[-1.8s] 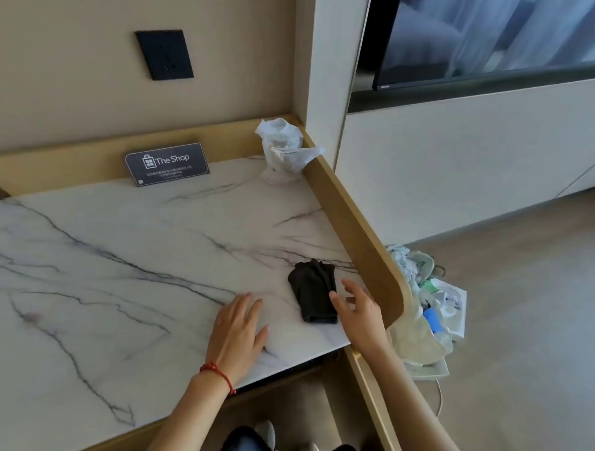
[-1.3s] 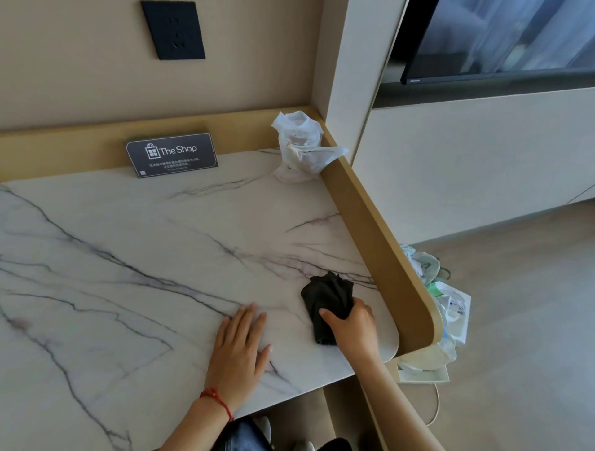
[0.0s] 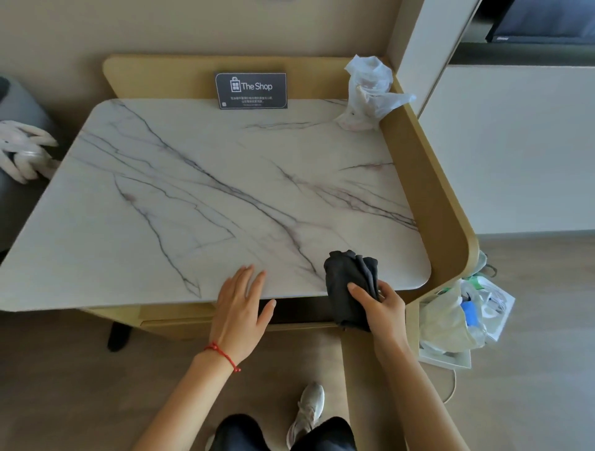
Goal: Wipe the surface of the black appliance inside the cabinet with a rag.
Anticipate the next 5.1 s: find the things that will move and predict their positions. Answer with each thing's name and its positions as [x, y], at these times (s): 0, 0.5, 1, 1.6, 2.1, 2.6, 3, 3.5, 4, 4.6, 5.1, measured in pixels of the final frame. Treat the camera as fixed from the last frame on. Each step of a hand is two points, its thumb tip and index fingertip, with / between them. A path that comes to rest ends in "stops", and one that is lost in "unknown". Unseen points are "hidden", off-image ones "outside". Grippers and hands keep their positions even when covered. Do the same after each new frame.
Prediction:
dark gray folded rag: [351, 288] [275, 365] [274, 368] [282, 337] [287, 313] [282, 311] [275, 313] [263, 306] [249, 307] [291, 307] [260, 309]
left hand: [275, 289]/[261, 285] [195, 360]/[195, 327] [205, 355]/[204, 329] [237, 332]/[234, 314] [245, 314]/[241, 301] [237, 309]/[232, 302] [233, 311]/[227, 304] [234, 313]/[226, 305] [232, 313]/[225, 306] [237, 315]/[232, 306] [240, 317]/[235, 306]
right hand: [349, 282]/[357, 276] [273, 358]/[285, 351] [270, 366]/[285, 355] [280, 340]/[289, 331] [284, 313]/[295, 311] [279, 309]/[298, 306] [272, 312]/[289, 307] [261, 304]/[276, 302] [246, 307]/[259, 304] [289, 305]/[306, 304] [260, 308]/[270, 304]

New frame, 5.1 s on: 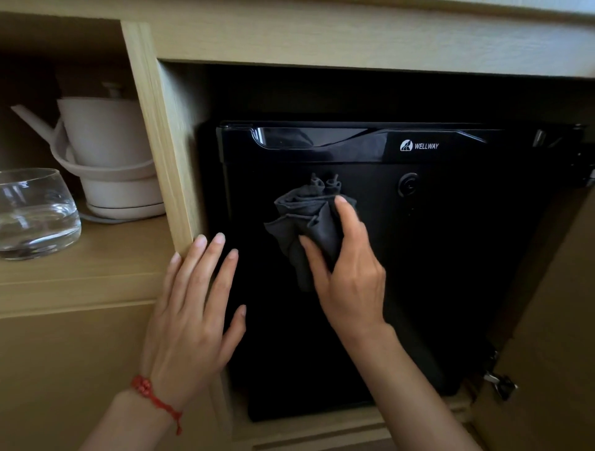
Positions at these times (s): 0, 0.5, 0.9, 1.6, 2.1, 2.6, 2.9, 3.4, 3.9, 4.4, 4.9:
dark gray folded rag: [310, 228] [444, 228] [460, 224] [475, 217] [403, 267] [290, 268] [404, 272] [431, 306] [396, 324] [427, 340] [442, 369]
left hand: [239, 292]/[228, 244] [271, 288]/[260, 240] [300, 284]/[287, 235] [304, 285]/[289, 235] [271, 302]/[261, 253] [240, 312]/[228, 263] [271, 318]/[263, 270] [290, 319]/[281, 274] [294, 326]/[286, 278] [314, 342]/[309, 294] [312, 338]/[308, 291]
right hand: [308, 228]/[342, 195] [438, 227]/[487, 215] [453, 225]/[502, 199] [471, 219]/[517, 200] [399, 263]/[437, 253] [289, 270]/[318, 242] [396, 273]/[436, 253] [434, 304]/[460, 300] [397, 322]/[423, 314] [436, 333]/[459, 336] [448, 363]/[470, 368]

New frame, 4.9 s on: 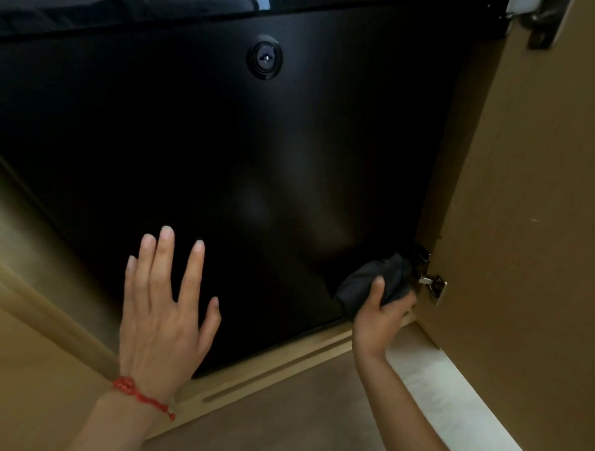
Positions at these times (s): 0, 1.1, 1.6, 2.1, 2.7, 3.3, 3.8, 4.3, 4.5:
dark gray folded rag: [376, 284] [346, 286] [268, 267] [292, 297] [269, 311] [196, 247] [311, 282] [335, 347] [337, 367]
left hand: [211, 289]/[191, 237] [193, 315]/[181, 264] [163, 314]/[141, 261] [144, 330]/[127, 277] [146, 344]/[129, 288] [116, 344]/[91, 287] [174, 344]/[156, 287] [240, 383]/[225, 336] [254, 400]/[235, 356]
right hand: [379, 277]/[403, 277] [348, 280]/[373, 277] [264, 266]/[298, 255] [287, 296]/[319, 282] [268, 302]/[299, 297] [182, 250]/[221, 229] [303, 271]/[333, 253] [325, 332]/[347, 312] [326, 353]/[346, 331]

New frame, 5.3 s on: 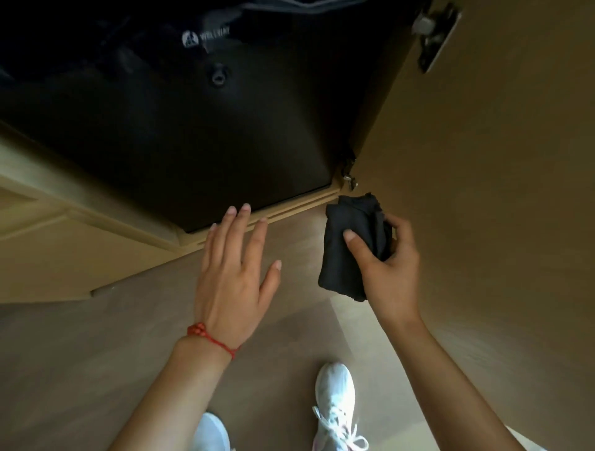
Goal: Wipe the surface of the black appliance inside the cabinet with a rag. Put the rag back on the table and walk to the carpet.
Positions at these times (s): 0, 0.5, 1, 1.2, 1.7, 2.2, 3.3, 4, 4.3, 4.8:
dark gray folded rag: [355, 245] [516, 238] hidden hidden hidden hidden hidden hidden hidden hidden
left hand: [274, 254]/[260, 218] [279, 253]/[228, 141] unknown
right hand: [346, 231]/[372, 213] [553, 177]/outside unknown

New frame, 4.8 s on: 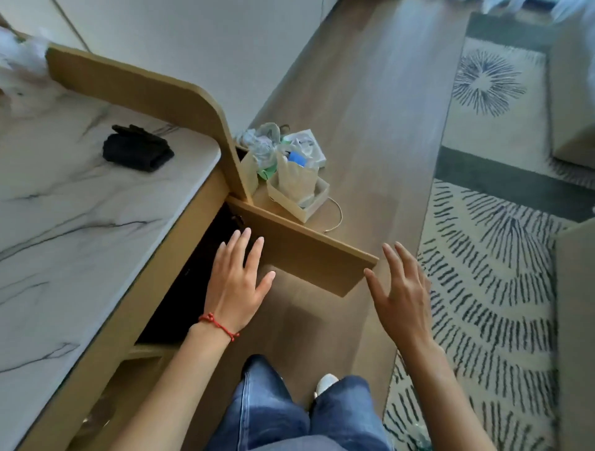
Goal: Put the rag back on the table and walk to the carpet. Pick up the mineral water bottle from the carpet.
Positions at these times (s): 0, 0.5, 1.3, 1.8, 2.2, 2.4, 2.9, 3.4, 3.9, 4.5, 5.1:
clear water bottle with green label: [419, 435] [419, 435] [419, 435] [419, 435] [419, 435] [419, 435] [419, 435] [416, 450] outside outside outside
left hand: [271, 270]/[258, 245] [380, 300]/[382, 267] [505, 436]/[536, 418] outside outside outside outside outside outside outside outside
right hand: [367, 271]/[386, 246] [489, 359]/[519, 346] outside outside outside outside outside outside outside outside outside

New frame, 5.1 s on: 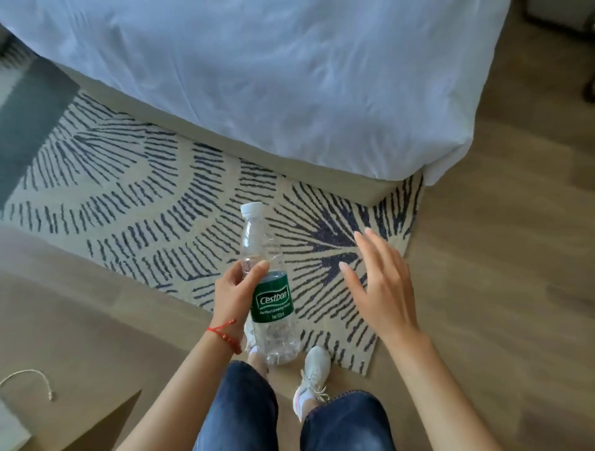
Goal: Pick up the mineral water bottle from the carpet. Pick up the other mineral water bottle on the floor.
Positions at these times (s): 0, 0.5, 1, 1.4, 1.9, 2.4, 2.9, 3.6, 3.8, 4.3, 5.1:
clear water bottle with green label: [270, 288] [120, 208] [9, 176] outside outside outside outside outside outside outside outside
left hand: [264, 262]/[266, 261] [122, 190]/[126, 192] [7, 167]/[7, 167] outside outside outside outside outside outside outside outside
right hand: [344, 262]/[357, 235] [192, 163]/[209, 140] [61, 96]/[70, 77] outside outside outside outside outside outside outside outside

